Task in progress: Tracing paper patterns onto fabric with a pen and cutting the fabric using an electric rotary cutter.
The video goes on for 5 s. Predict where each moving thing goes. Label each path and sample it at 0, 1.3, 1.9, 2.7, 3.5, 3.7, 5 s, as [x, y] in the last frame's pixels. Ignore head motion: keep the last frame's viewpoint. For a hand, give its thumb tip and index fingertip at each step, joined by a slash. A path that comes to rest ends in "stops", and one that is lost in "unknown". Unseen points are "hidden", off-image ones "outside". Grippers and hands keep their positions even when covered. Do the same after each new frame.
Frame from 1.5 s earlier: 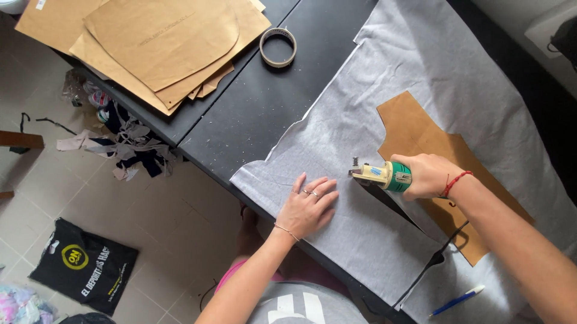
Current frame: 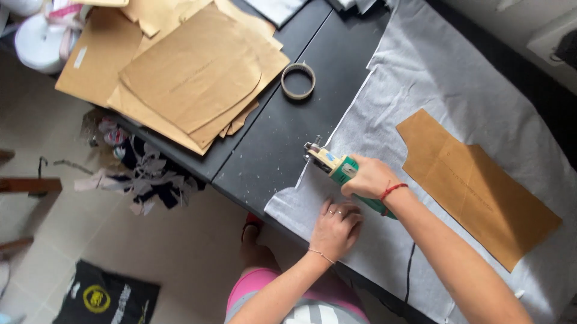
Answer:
green electric rotary cutter: [343, 171] [317, 282] [335, 250] [293, 250] [301, 217] [309, 231] [476, 315]
gray fabric bodice piece: [365, 243] [365, 243] [365, 243] [365, 243] [365, 243] [365, 243] [407, 254]
small gray fabric scrap: hidden hidden hidden [275, 175] [271, 178] [198, 188] hidden
left hand: [359, 224]/[361, 220] [282, 225]/[292, 228] [279, 224]/[287, 228] [267, 186]/[263, 181] [249, 193]/[258, 188] [169, 194]/[174, 194] [348, 244]/[347, 245]
right hand: [345, 196]/[348, 171] [292, 277]/[312, 276] [315, 258]/[328, 244] [270, 234]/[290, 238] [290, 188]/[302, 200] [291, 215]/[302, 215] [443, 280]/[480, 261]

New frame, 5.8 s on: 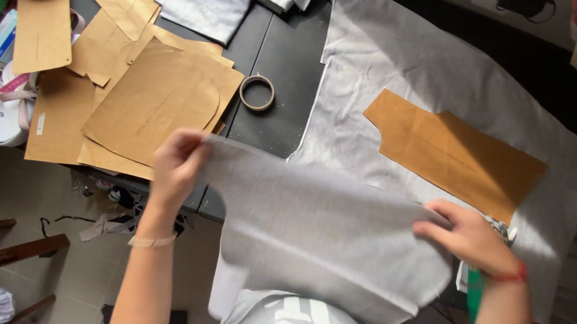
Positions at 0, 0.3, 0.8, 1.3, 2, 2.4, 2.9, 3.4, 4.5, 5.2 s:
green electric rotary cutter: [478, 281] [478, 281] [486, 258] [494, 274] [419, 271] [399, 268] [355, 265] [304, 268] [185, 262] [402, 273]
gray fabric bodice piece: [316, 234] [309, 193] [312, 202] [303, 199] stops
left hand: [207, 147]/[210, 142] [240, 130]/[237, 117] [224, 219]/[223, 210] [297, 229]/[278, 203] [354, 279]/[364, 278] [352, 275]/[364, 276] [351, 275]/[363, 279] [355, 276]/[364, 279] [349, 275]/[361, 277] [248, 204]/[234, 193]
right hand: [416, 229]/[425, 232] [396, 187]/[403, 174] [462, 268]/[496, 259] [495, 298]/[476, 271] [427, 290]/[414, 257] [410, 281]/[399, 252] [376, 266]/[369, 242] [337, 252]/[335, 231] [256, 221]/[262, 199] [414, 257]/[446, 242]

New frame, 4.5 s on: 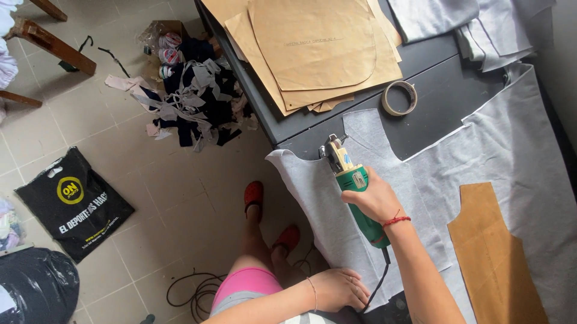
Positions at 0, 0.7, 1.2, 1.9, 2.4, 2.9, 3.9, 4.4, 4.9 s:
green electric rotary cutter: [354, 184] outside outside stops
gray fabric bodice piece: [347, 212] [347, 212] [347, 212] [364, 216] [384, 229] [378, 221] [361, 205] [442, 170] outside
folded gray fabric piece: [433, 16] [433, 16] [433, 16] [433, 16] [433, 16] [433, 16] [433, 16] [433, 16] outside
left hand: [350, 300]/[359, 310] [324, 175]/[324, 157] [333, 168]/[333, 158] [338, 165]/[333, 157] [367, 151]/[381, 159] [368, 136]/[372, 127] [322, 156]/[322, 140] outside outside
right hand: [345, 196]/[354, 183] outside [402, 314]/outside [375, 291]/[383, 293] [411, 307]/[414, 308] [441, 275]/[441, 268] [394, 241]/[414, 250] [445, 163]/[456, 165] outside

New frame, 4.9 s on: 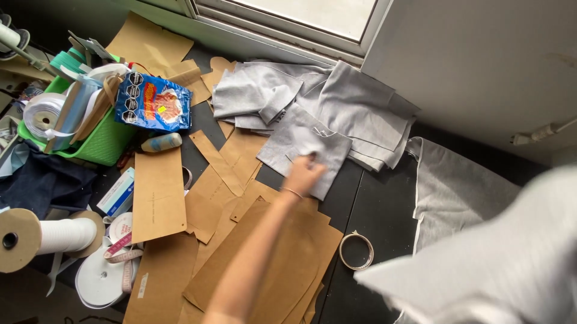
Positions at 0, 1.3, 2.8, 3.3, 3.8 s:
brown paper bodice pattern: hidden [535, 317] outside outside outside
folded gray fabric piece: [304, 148] [331, 167] hidden hidden hidden
left hand: [323, 168]/[319, 168] [308, 200]/[291, 177] unknown
right hand: [515, 296]/[498, 279] outside outside outside outside

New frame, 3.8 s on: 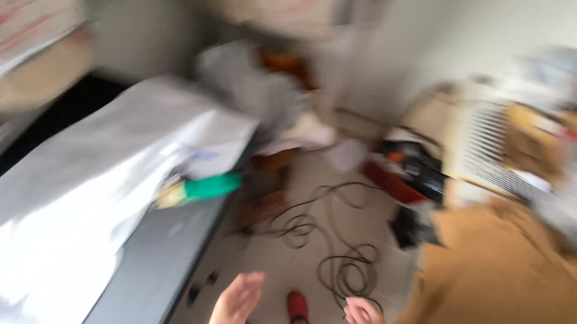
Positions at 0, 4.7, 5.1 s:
left hand: [254, 292]/[264, 282] outside outside

